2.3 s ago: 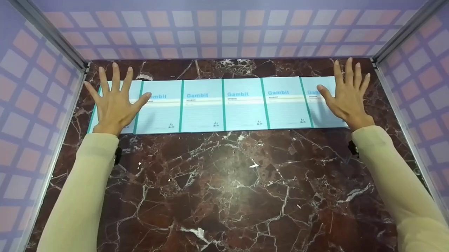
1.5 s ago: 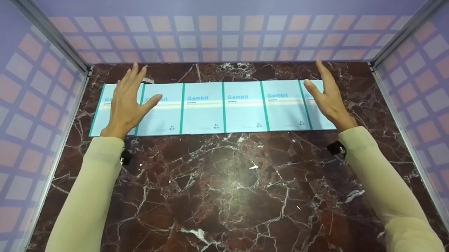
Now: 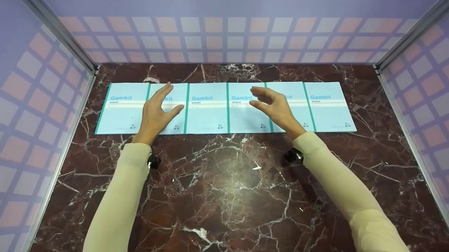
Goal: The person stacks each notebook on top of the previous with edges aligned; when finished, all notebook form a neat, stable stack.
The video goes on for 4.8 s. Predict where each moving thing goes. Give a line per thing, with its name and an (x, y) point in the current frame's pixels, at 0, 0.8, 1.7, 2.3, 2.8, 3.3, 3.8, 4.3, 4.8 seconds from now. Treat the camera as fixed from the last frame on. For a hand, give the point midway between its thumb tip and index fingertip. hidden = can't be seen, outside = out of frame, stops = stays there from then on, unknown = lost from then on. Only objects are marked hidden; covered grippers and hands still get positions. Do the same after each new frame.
light blue Gambit notebook: (208, 108) (208, 108) (208, 108) (207, 108) (207, 109) (207, 112) (207, 115) (207, 119) (207, 119)
left hand: (176, 93) (185, 106) (190, 117) (190, 119) (191, 121) (190, 124) (190, 127) (189, 131) (190, 131)
right hand: (249, 93) (227, 107) (219, 118) (219, 119) (219, 121) (219, 124) (219, 128) (219, 132) (220, 132)

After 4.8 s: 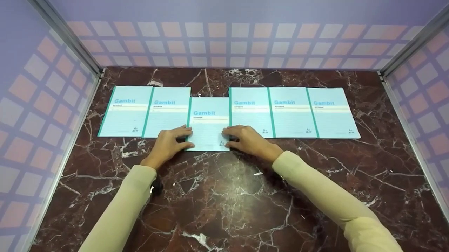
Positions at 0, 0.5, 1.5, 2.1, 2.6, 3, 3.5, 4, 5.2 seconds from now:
left hand: (192, 135) (191, 136) (192, 137) (190, 137) (190, 140) (190, 141) (188, 141) (185, 143) (185, 133)
right hand: (222, 136) (221, 137) (222, 137) (222, 136) (221, 137) (221, 138) (223, 137) (228, 144) (227, 140)

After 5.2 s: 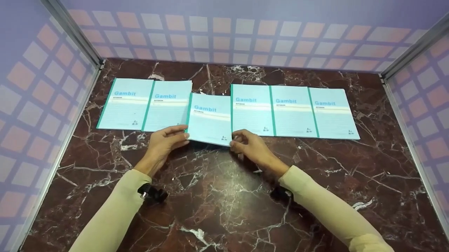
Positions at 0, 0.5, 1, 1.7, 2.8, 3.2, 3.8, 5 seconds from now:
light blue Gambit notebook: (210, 118) (210, 119) (214, 110) (232, 104) (251, 106) stops
left hand: (186, 128) (187, 131) (193, 129) (211, 123) (229, 122) stops
right hand: (228, 137) (227, 130) (234, 126) (249, 120) (266, 121) (269, 123) (269, 124) (267, 126)

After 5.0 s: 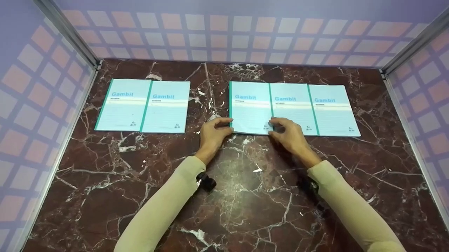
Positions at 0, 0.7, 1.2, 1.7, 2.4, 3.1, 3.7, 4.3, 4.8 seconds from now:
light blue Gambit notebook: (250, 107) (247, 108) (244, 110) (243, 109) (233, 107) stops
left hand: (231, 122) (226, 123) (222, 125) (222, 127) (211, 125) (212, 125) (211, 124) (184, 117) (162, 118)
right hand: (267, 125) (264, 126) (260, 128) (260, 126) (249, 124) (251, 124) (250, 122) (234, 115) (215, 113)

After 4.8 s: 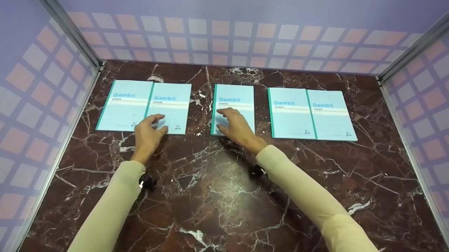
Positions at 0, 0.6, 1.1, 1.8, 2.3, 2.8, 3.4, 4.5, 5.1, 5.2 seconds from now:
light blue Gambit notebook: (167, 108) (167, 108) (167, 108) (168, 108) (171, 109) (170, 109) (172, 108) (183, 102) (205, 103) (208, 103)
left hand: (163, 119) (150, 119) (145, 121) (148, 123) (150, 123) (148, 117) (151, 116) (159, 116) (180, 118) (184, 118)
right hand: (215, 115) (196, 120) (187, 119) (185, 120) (186, 123) (188, 123) (191, 117) (202, 115) (221, 118) (225, 118)

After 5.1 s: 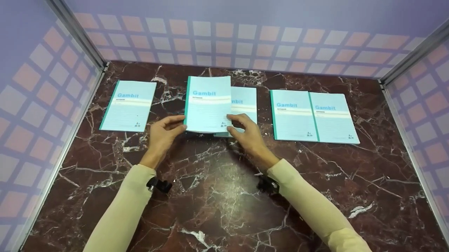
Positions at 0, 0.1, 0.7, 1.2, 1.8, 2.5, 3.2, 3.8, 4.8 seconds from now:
light blue Gambit notebook: (208, 104) (212, 104) (228, 106) (234, 109) stops
left hand: (183, 119) (187, 119) (204, 121) (211, 123) (215, 125) (215, 126) (215, 128) (215, 129) (186, 124)
right hand: (224, 119) (228, 120) (243, 122) (249, 123) (253, 123) (253, 127) (251, 129) (251, 129) (225, 115)

